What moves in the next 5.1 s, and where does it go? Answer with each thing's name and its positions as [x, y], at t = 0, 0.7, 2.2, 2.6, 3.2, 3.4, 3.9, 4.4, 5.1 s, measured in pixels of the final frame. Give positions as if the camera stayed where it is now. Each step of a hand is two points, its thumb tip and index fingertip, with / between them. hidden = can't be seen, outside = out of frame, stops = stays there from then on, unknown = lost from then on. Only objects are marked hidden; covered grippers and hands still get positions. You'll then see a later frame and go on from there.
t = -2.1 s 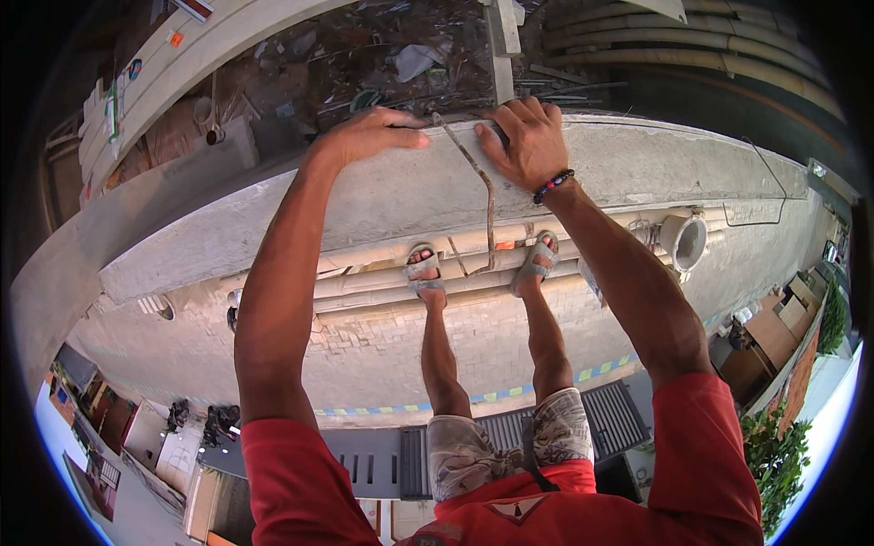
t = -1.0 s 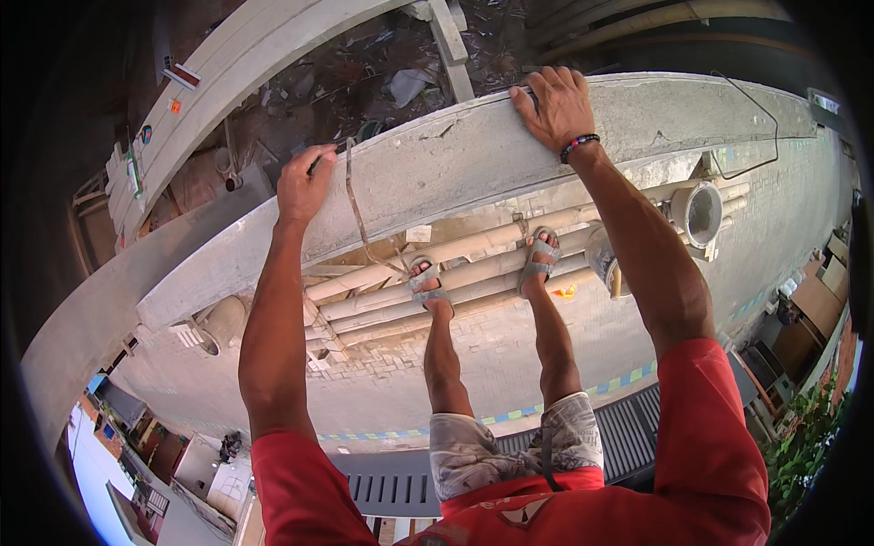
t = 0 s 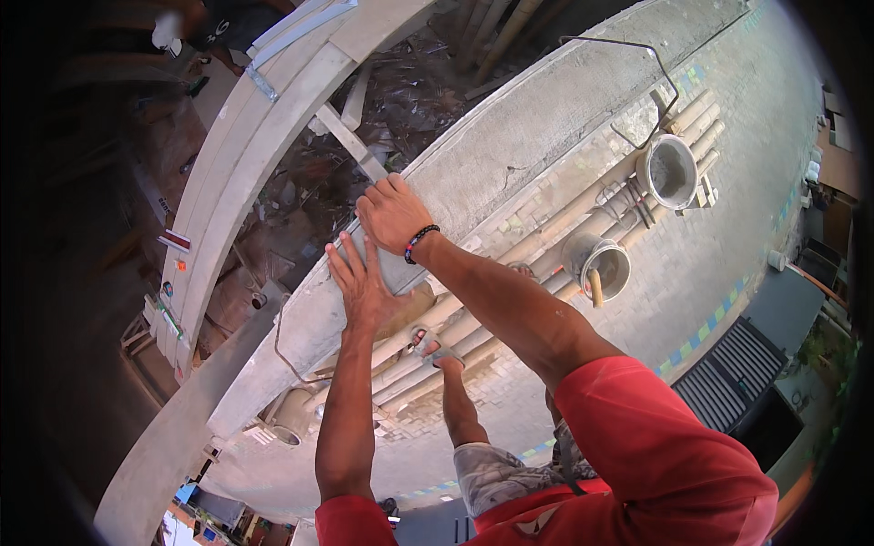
bent rebar clamp: hidden hidden [611, 209] [600, 209] [602, 214] [602, 211] [604, 223] [609, 228] [617, 249]
left hand: [409, 294]/[362, 237] [402, 296]/[363, 236] [455, 137]/[418, 108] [464, 132]/[414, 106] [454, 136]/[414, 110] [449, 137]/[416, 110] [458, 136]/[424, 110] stops
right hand: [361, 215]/[368, 209] [516, 320]/[511, 313] [622, 217]/[620, 212] [613, 206]/[611, 202] [609, 214]/[607, 215] [606, 218]/[606, 220] [614, 230]/[614, 231] stops

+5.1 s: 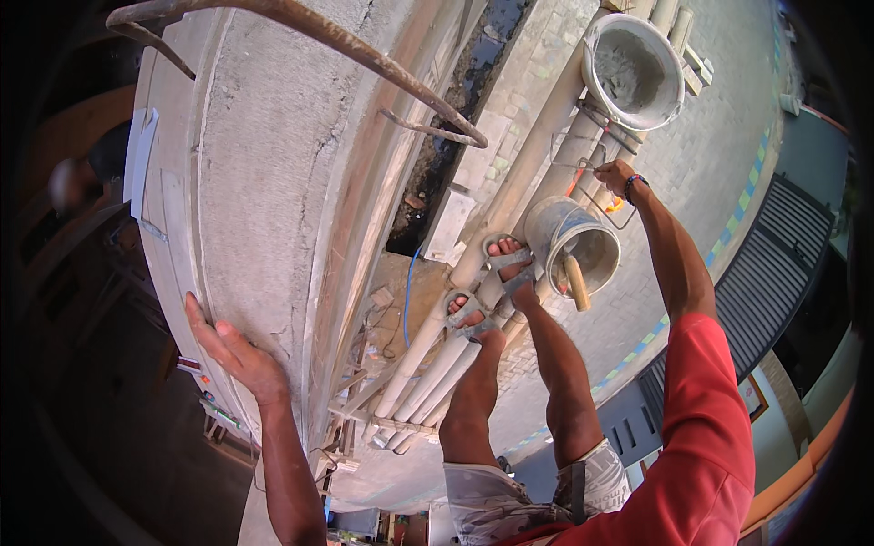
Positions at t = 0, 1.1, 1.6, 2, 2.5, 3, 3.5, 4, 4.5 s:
bent rebar clamp: [574, 156] [567, 162] [567, 168] [567, 171] [581, 176] [580, 188] [579, 195] [564, 231] [532, 424]
bent rebar clamp: [601, 199] [573, 176] [572, 179] [571, 180] [585, 184] [586, 188] [587, 196] [588, 239] [567, 430]
left hand: [216, 324]/[190, 296] [219, 324]/[191, 296] [221, 326]/[191, 298] [222, 322]/[192, 297] [225, 316]/[193, 295] [239, 413]/[192, 377] [556, 230]/[534, 194] [557, 232]/[547, 195] [507, 359]/[512, 336]
right hand: [595, 173]/[598, 177] [573, 197]/[576, 196] [571, 197]/[569, 196] [573, 188]/[570, 186] [596, 193]/[600, 192] [594, 194]/[601, 194] [600, 210]/[607, 213] [606, 246]/[601, 234] [591, 425]/[572, 405]

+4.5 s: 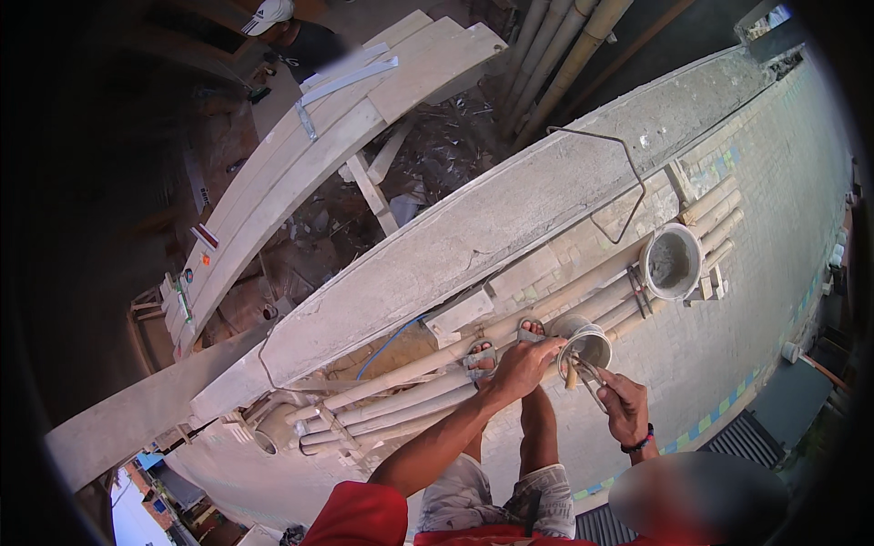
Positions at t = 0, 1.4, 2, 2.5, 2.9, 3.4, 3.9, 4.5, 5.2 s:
bent rebar clamp: [579, 369] [396, 399] [431, 295] [405, 274] [390, 282] stops
bent rebar clamp: [591, 384] [606, 401] [614, 396] [622, 404] [585, 447] [568, 488] [596, 494] [620, 522] [642, 430]
left hand: [555, 353]/[562, 343] [387, 383]/[396, 372] [381, 315]/[384, 307] [369, 289]/[363, 291] [513, 392]/[539, 372] [503, 452]/[535, 435] [539, 476]/[560, 489] outside [567, 511]/[583, 517]
right hand: [600, 391]/[599, 368] [604, 413]/[598, 393] [620, 412]/[617, 395] [630, 419]/[628, 401] [615, 427]/[597, 402] [562, 468]/[558, 433] [595, 469]/[607, 447] [655, 476]/[668, 454] [687, 381]/[685, 366]

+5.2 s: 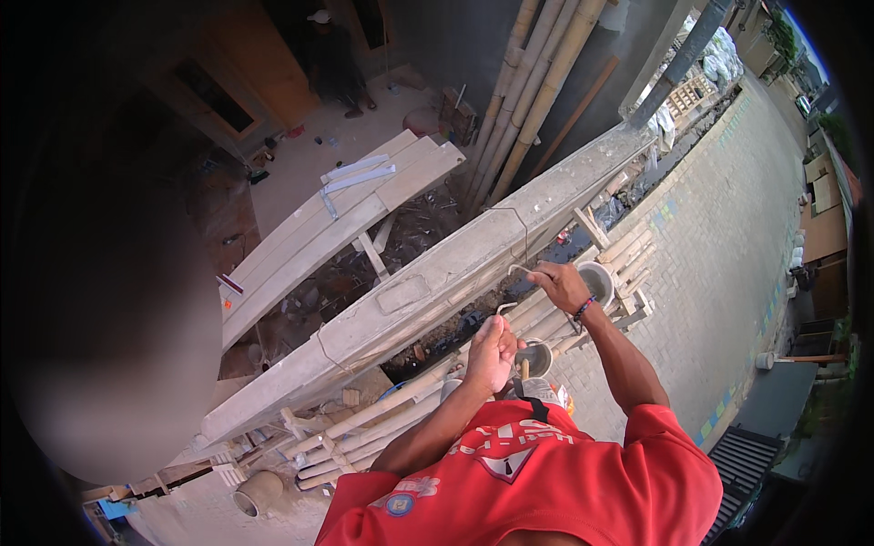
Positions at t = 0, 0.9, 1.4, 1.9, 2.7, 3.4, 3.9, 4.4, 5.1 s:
bent rebar clamp: [518, 289] [525, 327] [502, 291] [536, 310] [540, 318] [583, 380] [609, 289] [576, 159] [574, 169]
left hand: [496, 317]/[507, 329] [511, 318]/[518, 323] [519, 331]/[526, 342] [507, 326]/[513, 333] [474, 333]/[474, 335] [470, 278]/[458, 264] [471, 245]/[452, 230] stops
right hand: [535, 275]/[538, 276] [548, 296]/[539, 306] [515, 322]/[518, 326] [521, 323]/[511, 314] [542, 352]/[536, 345] [569, 418]/[563, 410] [585, 308]/[579, 307] [580, 188]/[582, 180] [579, 188]/[582, 180]

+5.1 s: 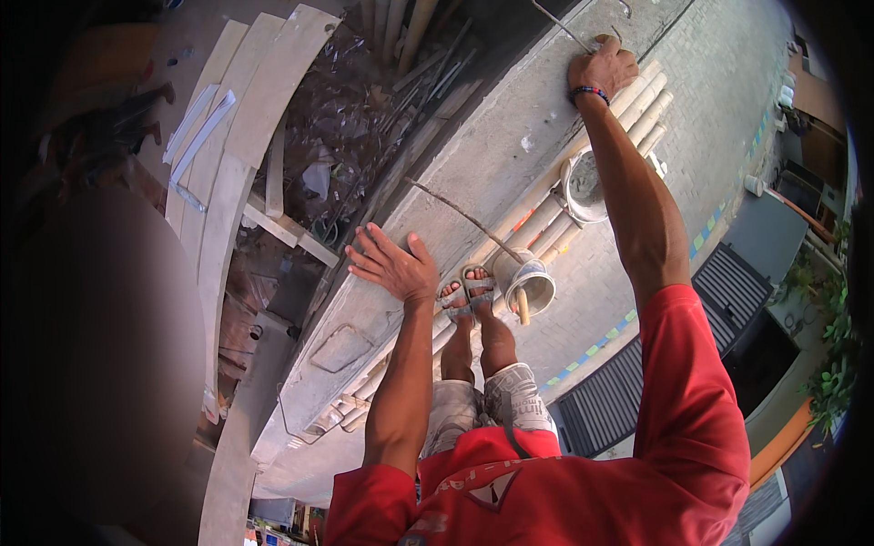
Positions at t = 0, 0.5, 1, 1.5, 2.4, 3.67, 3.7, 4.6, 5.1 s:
bent rebar clamp: [579, 14] [585, 4] outside [570, 1] outside [580, 0] [579, 2] [567, 26] [570, 31]
left hand: [410, 233]/[367, 224] [414, 236]/[369, 228] [424, 231]/[379, 224] [423, 215]/[376, 210] [420, 211]/[368, 208] [420, 226]/[374, 222] [418, 227]/[374, 223] [407, 239]/[365, 235] [407, 241]/[364, 236]
right hand: [593, 55]/[598, 39] [592, 55]/[602, 42] [594, 52]/[605, 38] [563, 43]/[581, 40] [539, 31]/[554, 27] [593, 49]/[601, 37] [592, 53]/[600, 38] [582, 69]/[592, 52] [582, 69]/[589, 55]

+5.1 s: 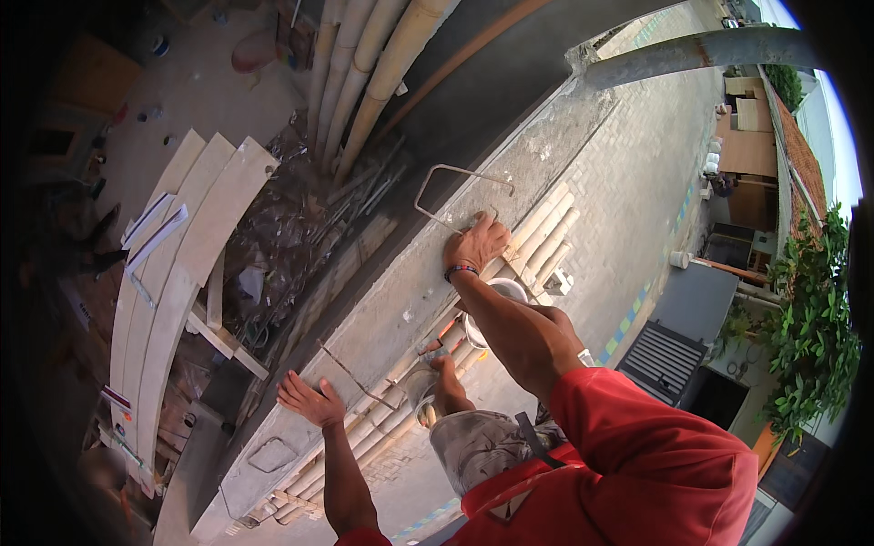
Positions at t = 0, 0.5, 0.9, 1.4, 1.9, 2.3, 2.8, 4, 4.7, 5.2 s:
bent rebar clamp: [462, 195] [466, 184] [457, 175] [445, 177] [456, 182] [606, 190] [538, 177] [535, 172] [546, 170] [542, 172]
left hand: [322, 378]/[289, 371] [325, 375]/[292, 370] [321, 374]/[289, 368] [432, 338]/[402, 327] [430, 284]/[382, 278] [416, 295]/[367, 290] [501, 196]/[476, 159] [550, 161]/[565, 137] stops
right hand: [468, 232]/[476, 216] [472, 228]/[481, 212] [468, 221]/[479, 209] [460, 220]/[472, 210] [474, 232]/[473, 215] [572, 205]/[570, 195] [517, 186]/[508, 182] [524, 161]/[511, 157] stops

